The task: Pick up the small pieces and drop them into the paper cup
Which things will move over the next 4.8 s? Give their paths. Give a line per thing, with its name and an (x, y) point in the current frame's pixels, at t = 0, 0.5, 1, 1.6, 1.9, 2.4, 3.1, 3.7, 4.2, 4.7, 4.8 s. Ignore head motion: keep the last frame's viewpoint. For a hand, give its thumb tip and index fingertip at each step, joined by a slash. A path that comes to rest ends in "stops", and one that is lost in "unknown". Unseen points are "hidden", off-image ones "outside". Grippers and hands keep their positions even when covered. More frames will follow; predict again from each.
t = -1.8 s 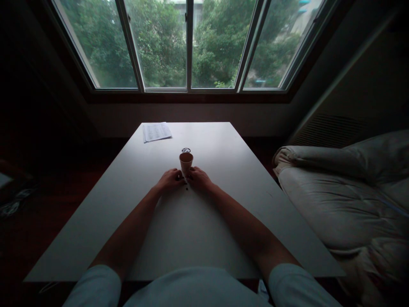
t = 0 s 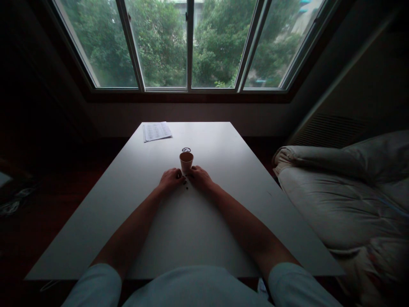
small dark piece: hidden (192, 172) (192, 167) (192, 162) (190, 160) (187, 159) hidden hidden hidden hidden hidden
small dark piece: hidden (181, 175) (182, 173) (181, 170) (182, 168) (181, 167) (181, 165) (187, 158) hidden hidden hidden
left hand: (184, 178)/(181, 178) (181, 178)/(182, 177) (183, 179)/(183, 179) (182, 174)/(182, 175) (182, 172)/(182, 171) (180, 169)/(181, 169) (179, 163)/(179, 163) (182, 160)/(185, 157) (182, 158)/(188, 155) (181, 168)/(183, 167) (182, 172)/(183, 172)
right hand: (189, 176)/(187, 174) (191, 174)/(189, 173) (194, 169)/(192, 170) (195, 165)/(190, 163) (194, 167)/(189, 159) (191, 168)/(187, 159) (201, 162)/(198, 158) (201, 163)/(198, 159) (201, 164)/(198, 161) (198, 167)/(195, 166) (197, 167)/(194, 166)

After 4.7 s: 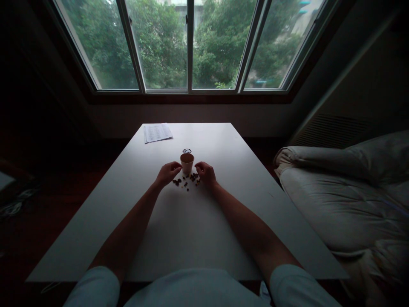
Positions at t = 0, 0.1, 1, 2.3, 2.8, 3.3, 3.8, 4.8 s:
small dark piece: hidden hidden (183, 176) (185, 167) (189, 164) (189, 159) hidden hidden
left hand: (182, 169)/(183, 168) (182, 173)/(183, 173) (184, 179)/(185, 179) (181, 167)/(183, 166) (183, 165)/(187, 162) (178, 161)/(185, 158) (181, 169)/(183, 169) (180, 177)/(184, 174)

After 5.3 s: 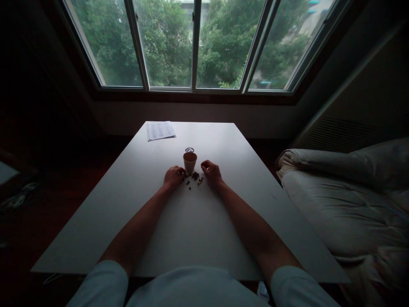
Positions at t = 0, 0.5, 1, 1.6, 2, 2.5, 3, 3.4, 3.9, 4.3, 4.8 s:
small dark piece: (202, 166) (201, 166) (202, 164) (204, 162) (203, 160) (197, 156) (193, 156) hidden hidden hidden hidden
small dark piece: hidden (184, 173) (184, 172) (183, 170) (180, 165) (183, 165) (185, 165) (186, 163) (192, 154) (191, 154) hidden
left hand: (185, 174)/(186, 173) (184, 175)/(185, 174) (186, 176)/(187, 174) (184, 171)/(185, 170) (179, 163)/(178, 162) (181, 163)/(181, 163) (183, 164)/(182, 163) (184, 165)/(184, 162) (189, 156)/(189, 153) (188, 154)/(190, 152) (185, 157)/(186, 155)
right hand: (203, 167)/(201, 166) (203, 166)/(201, 165) (203, 165)/(202, 164) (205, 163)/(204, 162) (208, 159)/(206, 158) (204, 156)/(200, 154) (202, 156)/(199, 153) (209, 161)/(207, 159) (202, 164)/(200, 163) stops

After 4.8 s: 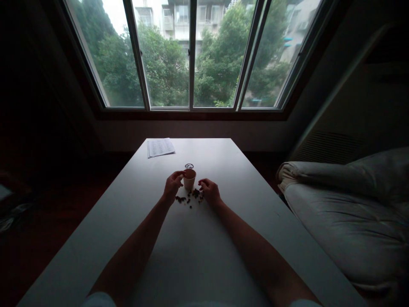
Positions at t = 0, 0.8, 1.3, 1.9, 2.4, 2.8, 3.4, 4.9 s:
small dark piece: hidden hidden hidden (195, 188) (194, 185) (196, 178) (198, 174) hidden
small dark piece: hidden hidden hidden hidden (185, 195) (185, 198) (185, 197) (190, 175)
left hand: (184, 176)/(185, 174) (187, 204)/(187, 203) (185, 205)/(186, 206) (185, 202)/(187, 202) (183, 198)/(185, 198) (184, 204)/(185, 202) (183, 202)/(185, 201) (184, 175)/(188, 174)
right hand: (201, 183)/(199, 184) (196, 193)/(193, 191) (194, 193)/(192, 192) (194, 193)/(192, 191) (195, 188)/(194, 187) (198, 181)/(196, 178) (201, 177)/(198, 175) (206, 180)/(203, 180)

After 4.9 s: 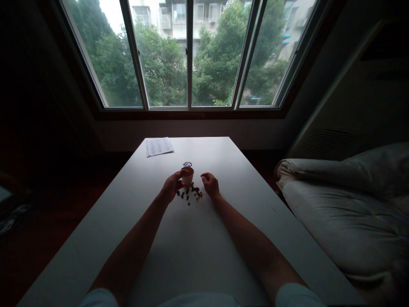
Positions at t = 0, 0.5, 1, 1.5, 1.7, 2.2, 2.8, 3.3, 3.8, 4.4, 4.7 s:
small dark piece: hidden hidden hidden hidden hidden hidden (194, 184) (196, 181) (197, 176) (195, 171) (192, 168)
left hand: (182, 172)/(186, 171) (183, 174)/(185, 172) (188, 189)/(190, 188) (189, 192)/(192, 189) (188, 192)/(191, 189) (187, 192)/(190, 190) (187, 193)/(190, 191) (186, 192)/(188, 190) (187, 192)/(187, 191) stops
right hand: (204, 177)/(202, 177) (202, 178)/(200, 178) (194, 187)/(193, 186) (197, 187)/(194, 185) (195, 186)/(193, 186) (195, 188)/(193, 186) (195, 187)/(194, 186) (198, 183)/(197, 182) (199, 176)/(199, 174) (200, 172)/(198, 169) (197, 169)/(194, 167)

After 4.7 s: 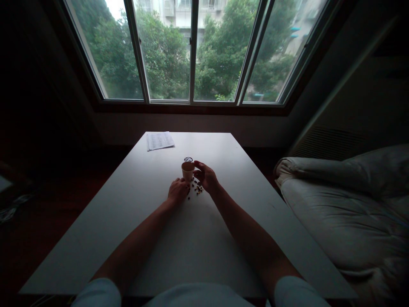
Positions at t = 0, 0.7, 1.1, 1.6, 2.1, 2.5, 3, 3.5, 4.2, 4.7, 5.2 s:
small dark piece: hidden (186, 183) (190, 180) (187, 178) (184, 177) (190, 174) (189, 169) hidden hidden hidden hidden
left hand: (189, 187)/(191, 188) (188, 188)/(190, 188) (189, 184)/(191, 184) (184, 180)/(188, 181) (183, 179)/(186, 175) (187, 180)/(190, 174) (186, 173)/(188, 167) (188, 174)/(190, 170) (200, 195)/(205, 192) (197, 193)/(200, 193) (194, 190)/(196, 190)
right hand: (199, 165)/(196, 163) (209, 169)/(207, 167) (204, 173)/(202, 172) (203, 174)/(200, 174) (203, 174)/(200, 174) (202, 174)/(199, 174) (202, 174)/(199, 174) (202, 174)/(199, 174) (203, 174)/(200, 174) (204, 187)/(200, 186) (203, 191)/(200, 188)

